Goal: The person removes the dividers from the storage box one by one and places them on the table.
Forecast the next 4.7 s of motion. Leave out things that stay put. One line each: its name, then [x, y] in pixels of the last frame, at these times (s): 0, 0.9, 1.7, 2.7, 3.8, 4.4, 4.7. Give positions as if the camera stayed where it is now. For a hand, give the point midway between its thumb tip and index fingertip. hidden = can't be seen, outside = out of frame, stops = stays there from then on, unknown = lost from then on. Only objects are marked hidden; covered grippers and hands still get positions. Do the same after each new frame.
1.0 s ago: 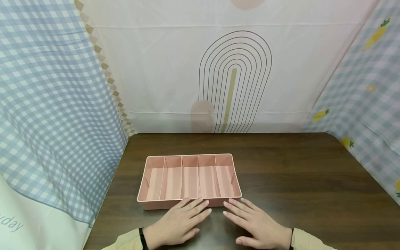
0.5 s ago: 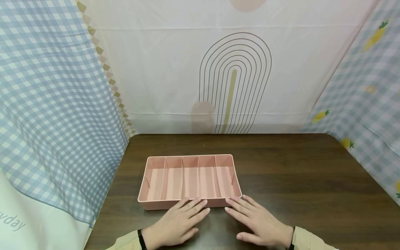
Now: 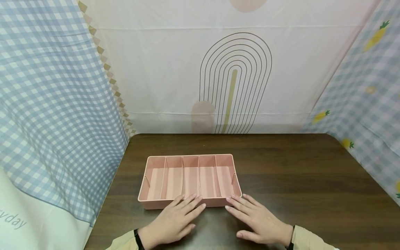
left hand: [201, 215] [193, 203] [178, 190] [163, 178] [155, 172] [149, 171] [149, 171]
right hand: [232, 220] [232, 215] [233, 210] [233, 208] [234, 203] [233, 201] [233, 199]

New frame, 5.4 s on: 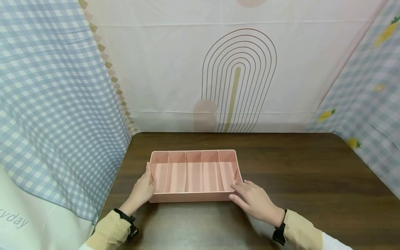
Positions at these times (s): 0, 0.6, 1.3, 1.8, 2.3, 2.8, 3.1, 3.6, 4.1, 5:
right hand: [231, 191] [231, 186] [230, 186] [227, 183] stops

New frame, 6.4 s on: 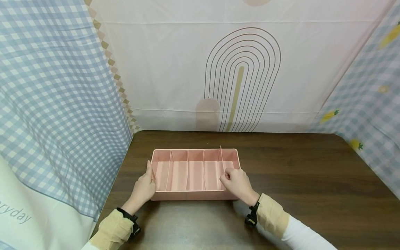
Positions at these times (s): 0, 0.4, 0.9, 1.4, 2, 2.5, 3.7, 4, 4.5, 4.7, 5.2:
pink plastic divider: [223, 167] [223, 167] [224, 166] [224, 165] [224, 165] [224, 165] [227, 163] [228, 163] [231, 162] stops
right hand: [229, 178] [230, 178] [230, 177] [231, 176] [232, 175] [233, 173] [237, 172] [238, 171] [240, 170] [241, 169] [243, 168]

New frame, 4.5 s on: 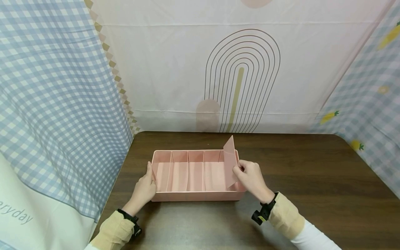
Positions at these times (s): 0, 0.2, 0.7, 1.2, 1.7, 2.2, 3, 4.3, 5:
pink plastic divider: [231, 162] [232, 162] [233, 161] [235, 160] [238, 160] [241, 159] [249, 158] [253, 161] [254, 165]
right hand: [240, 170] [241, 170] [243, 168] [246, 168] [250, 168] [253, 167] [260, 166] [265, 169] [266, 171]

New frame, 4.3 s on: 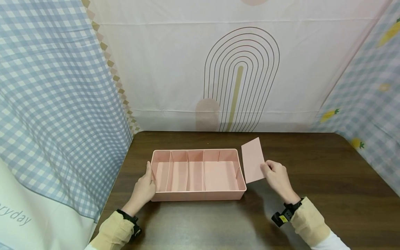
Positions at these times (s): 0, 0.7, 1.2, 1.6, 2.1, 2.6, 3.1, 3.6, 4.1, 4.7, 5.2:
pink plastic divider: [253, 160] [254, 164] [253, 166] [254, 168] [254, 169] [254, 172] [255, 173] [255, 175] stops
right hand: [265, 168] [266, 171] [265, 172] [266, 174] [266, 175] [266, 178] [268, 179] [268, 182] [268, 184] [269, 186] [269, 188]

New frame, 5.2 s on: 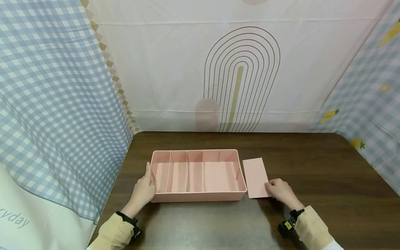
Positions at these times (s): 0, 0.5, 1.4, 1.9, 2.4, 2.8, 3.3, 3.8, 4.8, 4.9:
right hand: [269, 189] [270, 190] [269, 192] [271, 192] [271, 192] [270, 191] [269, 188] [267, 184] [263, 178] [263, 177]

